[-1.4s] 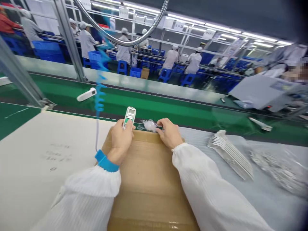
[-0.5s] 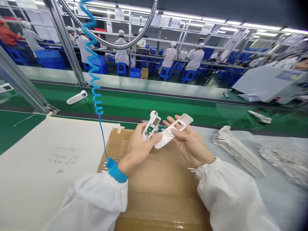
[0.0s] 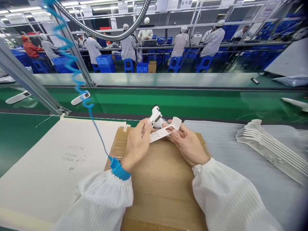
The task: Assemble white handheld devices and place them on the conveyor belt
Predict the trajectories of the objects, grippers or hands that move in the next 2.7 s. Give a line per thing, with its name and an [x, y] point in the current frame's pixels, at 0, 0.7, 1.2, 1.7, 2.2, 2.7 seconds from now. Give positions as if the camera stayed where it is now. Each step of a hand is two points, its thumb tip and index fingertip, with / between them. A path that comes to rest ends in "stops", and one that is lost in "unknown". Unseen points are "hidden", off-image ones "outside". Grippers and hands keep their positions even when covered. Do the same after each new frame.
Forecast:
white handheld device body: [154, 119] [184, 141] [159, 135] [172, 132] [163, 131] [138, 110]
white plastic front cover: [165, 130] [185, 145] [159, 137] [171, 135] [162, 131] [138, 110]
left hand: [151, 122]/[154, 122] [184, 153]/[178, 141] [173, 137]/[169, 126] [170, 139]/[166, 127] [155, 125]/[157, 139] [138, 115]/[137, 110]
right hand: [172, 128]/[167, 122] [187, 122]/[187, 133] [170, 126]/[163, 130] [188, 120]/[180, 124] [183, 121]/[172, 120] [178, 123]/[172, 122]

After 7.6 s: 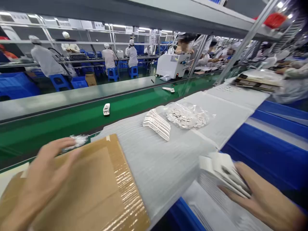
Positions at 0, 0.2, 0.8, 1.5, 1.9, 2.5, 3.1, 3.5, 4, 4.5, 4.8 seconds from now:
white handheld device body: [106, 109] [106, 109] [106, 109] [106, 109] [106, 109] [106, 109] [106, 109] [51, 121] [25, 148] [77, 151] [64, 149]
stack of white plastic covers: [224, 173] [158, 149] [161, 154] [139, 131] [141, 131] [143, 135] stops
left hand: [90, 152]/[88, 141] [147, 164]/[152, 141] [150, 148]/[151, 146] [90, 144]/[97, 132] [49, 180]/[49, 168] [45, 180]/[47, 171] [44, 142]/[43, 142] [68, 124]/[62, 125] [23, 143]/[31, 142] [68, 165]/[73, 156] [63, 156]/[68, 153]
right hand: [220, 184]/[220, 175] [167, 159]/[160, 145] [157, 153]/[151, 146] [142, 139]/[145, 130] [144, 135]/[149, 126] [153, 121]/[157, 116] [91, 149]/[89, 150] [90, 148]/[90, 149] [89, 148]/[90, 149] [74, 147]/[77, 144] [74, 154]/[77, 159]

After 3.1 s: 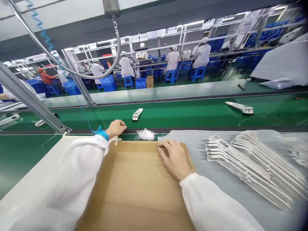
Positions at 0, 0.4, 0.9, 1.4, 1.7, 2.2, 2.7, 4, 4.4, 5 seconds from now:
white handheld device body: [137, 114] [138, 114] [134, 131] [144, 145] [140, 140] [127, 141] [125, 140] [137, 147] [136, 147] [139, 137]
white plastic front cover: hidden hidden hidden hidden hidden hidden hidden [222, 167] [188, 156] [147, 143]
left hand: [127, 126]/[126, 126] [140, 117]/[136, 116] [130, 126]/[130, 126] [147, 155]/[151, 150] [145, 145]/[147, 145] [135, 137]/[134, 137] [133, 137]/[132, 137] [149, 154]/[152, 145] [137, 133]/[150, 145] [138, 136]/[144, 140]
right hand: [160, 148]/[158, 149] [160, 148]/[159, 148] [159, 147]/[158, 147] [154, 142]/[154, 140] [151, 147]/[152, 153] [159, 146]/[161, 149] [161, 145]/[164, 149] [228, 170]/[238, 173] unknown

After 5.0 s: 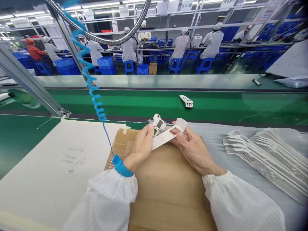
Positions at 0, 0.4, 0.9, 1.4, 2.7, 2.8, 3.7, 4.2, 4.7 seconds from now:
white handheld device body: [157, 126] [176, 132] [197, 147] [166, 139] [135, 87] [100, 97] stops
white handheld device body: [186, 101] [186, 101] [186, 101] [186, 101] [186, 101] [159, 93] [160, 119] [147, 123] [150, 129]
white plastic front cover: [168, 134] [177, 136] [198, 150] [166, 142] [135, 86] [100, 97] stops
left hand: [156, 125]/[160, 130] [171, 137]/[169, 129] [191, 158]/[181, 141] [178, 140]/[173, 129] [139, 99]/[136, 99] [152, 99]/[148, 99] [163, 124]/[162, 115] [151, 131]/[152, 126] [156, 133]/[156, 130]
right hand: [178, 129]/[171, 123] [175, 133]/[172, 125] [200, 122]/[192, 137] [175, 132]/[167, 134] [182, 125]/[174, 124] [181, 125]/[173, 125] [178, 132]/[178, 125] [170, 140]/[170, 146] [168, 132]/[163, 137]

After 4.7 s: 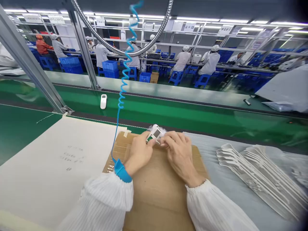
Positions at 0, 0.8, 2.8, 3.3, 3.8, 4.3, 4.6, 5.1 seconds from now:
white handheld device body: [154, 134] [160, 136] [173, 144] [189, 144] [182, 138] [191, 140] [199, 158] [173, 146]
white plastic front cover: hidden hidden [196, 153] [178, 148] [178, 142] [188, 143] [199, 161] [170, 149]
left hand: [157, 139]/[158, 136] [154, 134]/[150, 131] [159, 141]/[157, 138] [170, 146]/[163, 138] [170, 145]/[169, 137] [173, 148]/[174, 138] [187, 172]/[177, 154] [178, 150]/[176, 139]
right hand: [168, 139]/[164, 144] [206, 177]/[205, 178] [183, 150]/[185, 138] [181, 147]/[171, 136] [180, 141]/[174, 129] [191, 134]/[180, 132] [192, 135]/[192, 150] [177, 142]/[171, 141]

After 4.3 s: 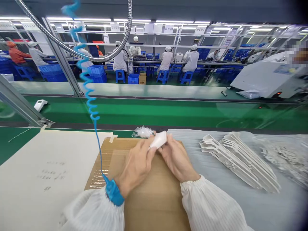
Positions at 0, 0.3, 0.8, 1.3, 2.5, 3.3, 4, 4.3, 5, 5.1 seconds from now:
white handheld device body: [158, 140] [170, 156] [142, 148] [159, 145] [103, 114] stops
white plastic front cover: [159, 142] [171, 159] [142, 151] [159, 147] [103, 114] stops
left hand: [154, 148]/[156, 138] [170, 169]/[162, 153] [158, 149]/[157, 138] [153, 150]/[158, 144] [142, 126]/[142, 125] [138, 140]/[137, 136] stops
right hand: [168, 132]/[160, 131] [172, 133]/[172, 147] [156, 141]/[152, 142] [171, 133]/[167, 137] [164, 133]/[160, 132] [158, 142]/[160, 136] [157, 146]/[159, 138] [157, 144]/[158, 137] [157, 148]/[159, 137] [157, 148]/[158, 137]

